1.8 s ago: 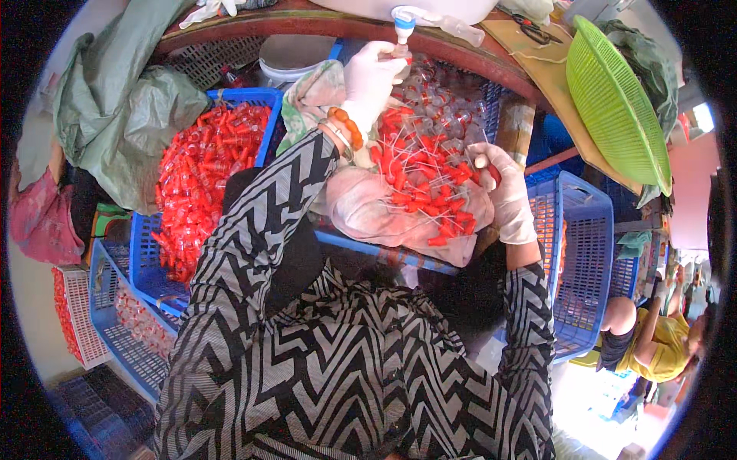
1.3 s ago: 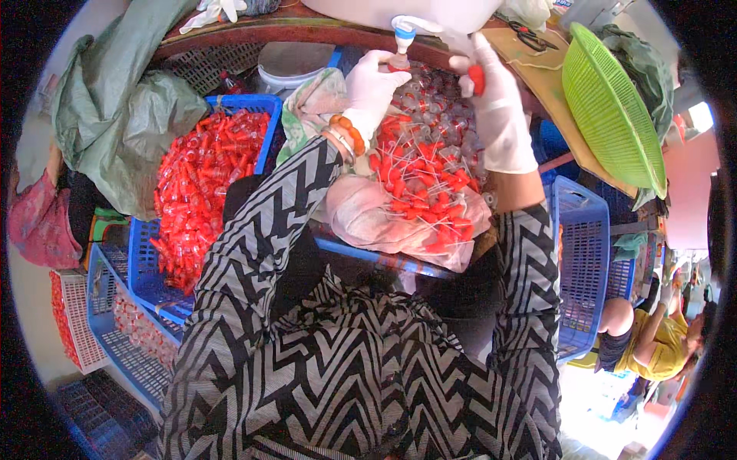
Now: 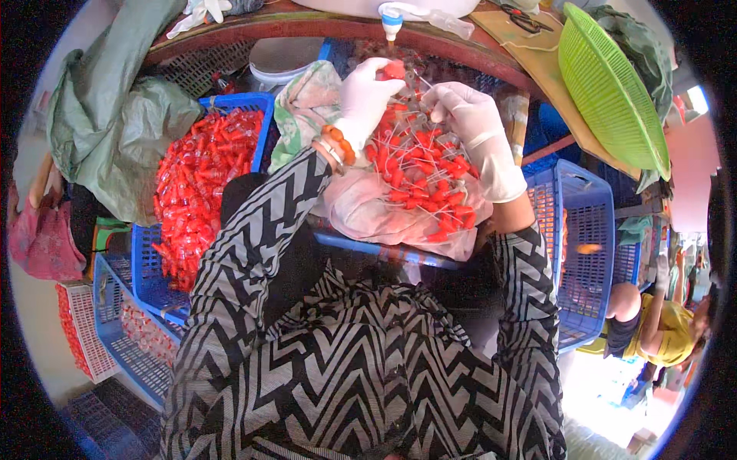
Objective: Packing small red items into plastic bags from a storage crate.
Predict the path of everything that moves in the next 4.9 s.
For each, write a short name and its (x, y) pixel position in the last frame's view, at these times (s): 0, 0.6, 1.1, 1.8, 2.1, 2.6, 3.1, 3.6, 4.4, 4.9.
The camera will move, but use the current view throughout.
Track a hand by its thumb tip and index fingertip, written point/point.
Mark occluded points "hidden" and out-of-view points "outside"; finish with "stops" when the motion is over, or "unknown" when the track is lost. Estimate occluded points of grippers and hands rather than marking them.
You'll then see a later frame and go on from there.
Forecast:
small clear bottle with red label: (394, 71) (417, 134) (420, 159) (410, 181) (411, 182) (399, 199) (230, 131) hidden hidden hidden
red cap with white stem: (441, 103) (444, 132) (447, 156) (437, 188) (435, 186) (416, 204) (252, 115) hidden hidden hidden
small clear bottle with red label: hidden hidden hidden hidden hidden hidden hidden hidden (392, 96) (396, 66)
left hand: (399, 83)/(390, 66) (427, 148)/(432, 127) (431, 173)/(432, 155) (420, 202)/(424, 177) (415, 196)/(425, 171) (401, 216)/(404, 194) (241, 134)/(229, 107) (432, 176)/(442, 143) (402, 106)/(393, 88) (405, 80)/(396, 62)
right hand: (442, 92)/(427, 100) (412, 113)/(436, 108) (442, 161)/(442, 146) (425, 195)/(433, 181) (432, 186)/(443, 176) (415, 204)/(414, 206) (490, 158)/(491, 147) (496, 174)/(500, 167) (455, 157)/(457, 152) (468, 158)/(465, 157)

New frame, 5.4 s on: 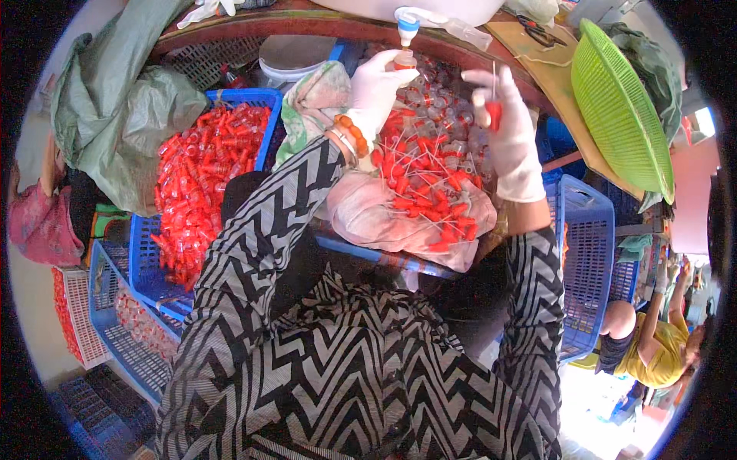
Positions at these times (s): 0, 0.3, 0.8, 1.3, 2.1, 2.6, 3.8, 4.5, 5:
small clear bottle with red label: (404, 61) (396, 56) (400, 51) (399, 54) (414, 108) (410, 181) (413, 220) (387, 216) hidden
red cap with white stem: (494, 113) (484, 75) (467, 100) (464, 104) (452, 129) (431, 183) (431, 218) (410, 212) hidden
white tap lever with clear extension: (458, 29) (451, 26) (446, 43) (445, 45) (458, 32) stops
left hand: (414, 73)/(406, 55) (405, 70)/(400, 52) (410, 66)/(402, 46) (410, 66)/(402, 48) (419, 121)/(418, 94) (424, 203)/(429, 170) (404, 226)/(423, 213) (382, 223)/(393, 199) (301, 149)/(294, 118)
right hand: (505, 72)/(469, 79) (491, 29)/(461, 36) (470, 57)/(442, 65) (468, 57)/(439, 65) (442, 117)/(443, 123) (449, 152)/(445, 125) (429, 213)/(416, 217) (423, 194)/(410, 203) (456, 165)/(455, 146)

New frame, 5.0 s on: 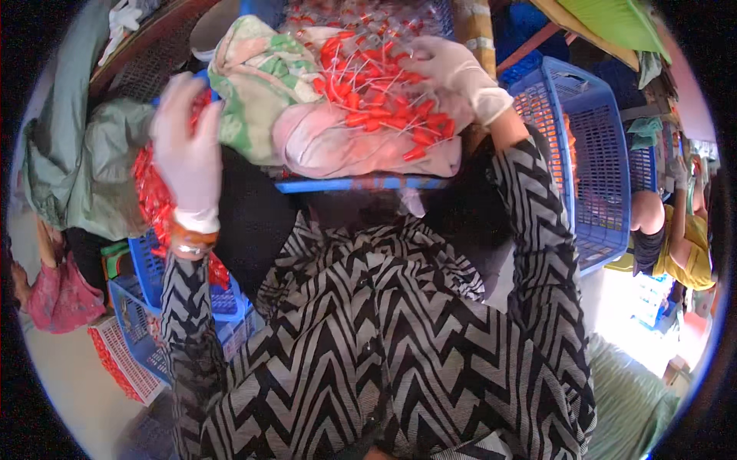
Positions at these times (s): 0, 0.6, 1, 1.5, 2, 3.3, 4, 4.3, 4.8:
small clear bottle with red label: hidden hidden hidden (417, 15) (404, 38) outside outside outside outside
red cap with white stem: hidden (494, 42) (491, 47) (497, 50) (491, 50) outside outside outside outside
left hand: (217, 105)/(199, 80) (416, 64)/(416, 62) (416, 65)/(418, 61) (412, 34)/(425, 22) (400, 49)/(405, 29) outside outside outside outside
right hand: (415, 67)/(409, 48) (493, 16)/(475, 9) (487, 19)/(466, 16) (502, 24)/(476, 16) (491, 22)/(471, 19) outside outside outside outside

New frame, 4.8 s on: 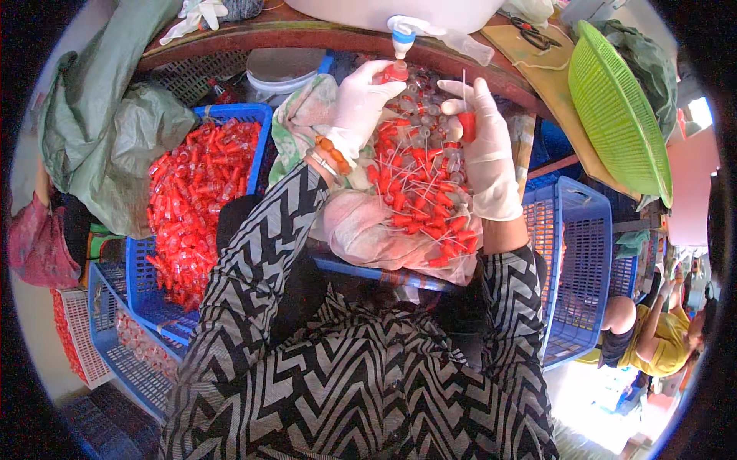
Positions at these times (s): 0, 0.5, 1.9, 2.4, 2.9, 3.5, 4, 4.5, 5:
small clear bottle with red label: (394, 74) (410, 102) (424, 193) (426, 221) (427, 215) hidden hidden hidden hidden
red cap with white stem: (468, 125) (457, 125) (452, 199) (451, 225) (443, 223) hidden hidden hidden hidden
red cap with white stem: hidden hidden hidden hidden hidden hidden hidden (480, 196) (507, 166)
left hand: (403, 86)/(397, 68) (415, 115)/(415, 92) (429, 212)/(437, 189) (430, 243)/(434, 230) (417, 227)/(436, 207) (276, 134)/(273, 108) (385, 124)/(383, 119) (424, 145)/(424, 129) (387, 115)/(392, 104)
right hand: (480, 81)/(445, 88) (447, 113)/(453, 118) (447, 194)/(446, 192) (446, 228)/(452, 211) (463, 209)/(442, 221) (434, 187)/(432, 179) (428, 187)/(429, 183) (470, 183)/(462, 175) (514, 146)/(500, 135)

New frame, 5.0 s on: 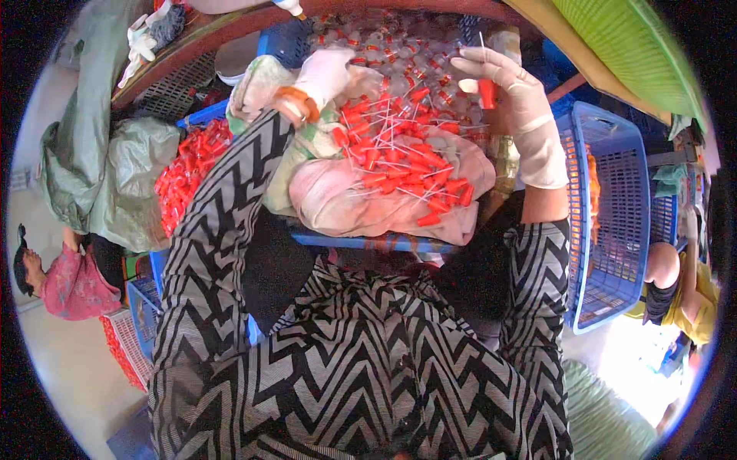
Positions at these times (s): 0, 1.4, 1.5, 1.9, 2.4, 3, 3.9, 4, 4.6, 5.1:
small clear bottle with red label: hidden (311, 20) (308, 20) (317, 23) (315, 28) (319, 24) (361, 96) (362, 111) (378, 152) (376, 200)
red cap with white stem: (486, 92) (410, 122) (407, 117) (415, 42) (404, 38) (402, 48) (399, 103) (401, 110) (409, 149) (400, 192)
left hand: (349, 70)/(353, 56) (305, 29)/(306, 13) (304, 32)/(302, 16) (321, 34)/(309, 17) (328, 36)/(316, 19) (333, 35)/(324, 17) (371, 110)/(367, 75) (378, 122)/(374, 88) (392, 171)/(398, 156) (373, 211)/(378, 185)
right hand: (487, 66)/(468, 56) (395, 93)/(376, 97) (391, 85)/(372, 92) outside/(370, 10) outside/(369, 10) outside/(367, 22) (377, 94)/(392, 91) (365, 99)/(381, 94) (394, 157)/(400, 143) (393, 184)/(397, 208)

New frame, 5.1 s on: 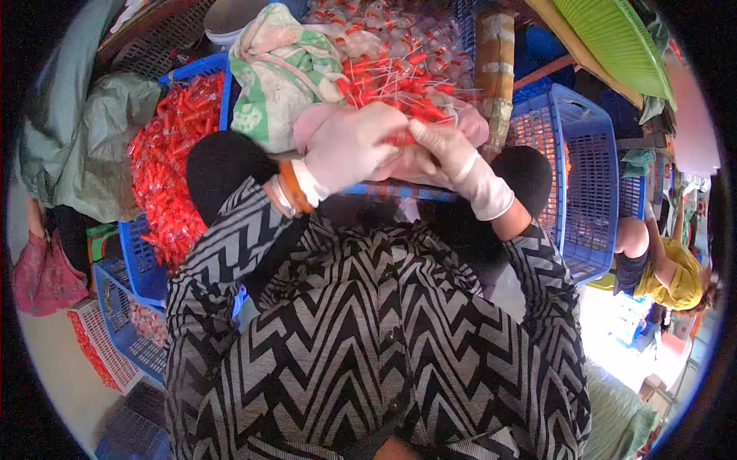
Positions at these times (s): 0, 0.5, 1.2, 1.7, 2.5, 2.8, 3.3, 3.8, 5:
small clear bottle with red label: (395, 138) (365, 140) hidden hidden hidden hidden hidden hidden hidden
red cap with white stem: (412, 137) (383, 134) hidden hidden hidden hidden hidden hidden hidden
small clear bottle with red label: hidden hidden hidden hidden outside outside outside outside (381, 68)
red cap with white stem: hidden hidden (454, 108) (473, 108) (407, 78) (445, 14) (425, 18) (427, 17) (420, 70)
left hand: (391, 149)/(398, 124) (363, 153)/(371, 118) (391, 33)/(396, 29) (378, 45)/(381, 37) outside outside outside outside (394, 80)/(387, 48)
right hand: (409, 127)/(406, 154) (388, 124)/(377, 129) (461, 80)/(444, 78) (475, 70)/(452, 68) (396, 41)/(372, 45) outside outside outside (419, 62)/(422, 65)

